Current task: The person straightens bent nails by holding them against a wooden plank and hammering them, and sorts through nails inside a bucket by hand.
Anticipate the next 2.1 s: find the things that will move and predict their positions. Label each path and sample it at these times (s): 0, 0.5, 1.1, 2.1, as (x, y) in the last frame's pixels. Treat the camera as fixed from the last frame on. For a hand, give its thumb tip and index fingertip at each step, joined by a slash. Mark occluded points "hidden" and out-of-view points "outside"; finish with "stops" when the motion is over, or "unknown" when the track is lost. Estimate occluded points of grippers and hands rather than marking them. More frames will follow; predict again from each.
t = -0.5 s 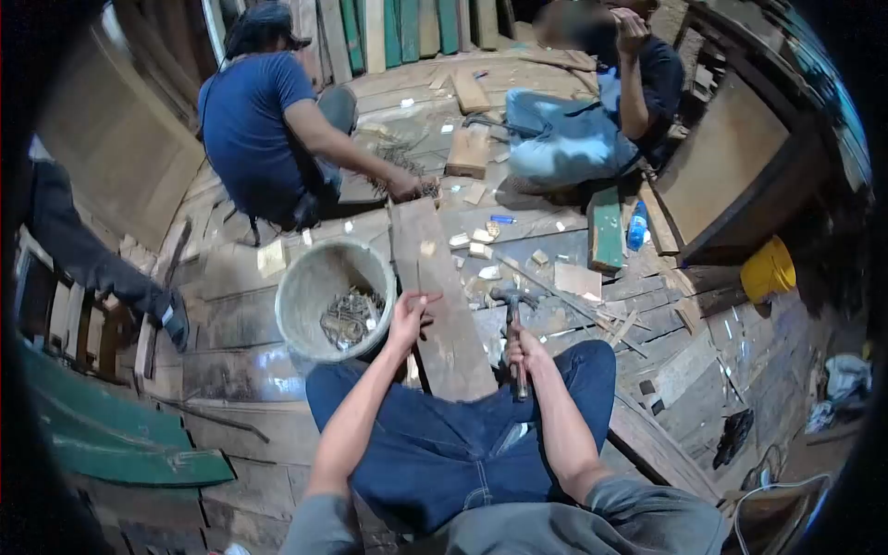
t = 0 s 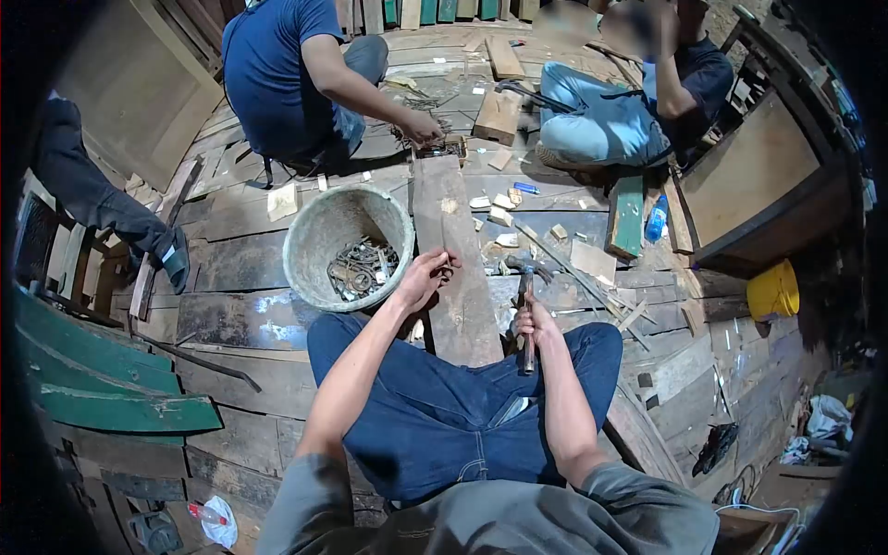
thin rusty nail: (448, 264) (452, 268) (452, 277) (455, 285)
left hand: (444, 254)/(455, 257) (452, 262)/(462, 265) (453, 281)/(451, 274) (440, 285)/(438, 283)

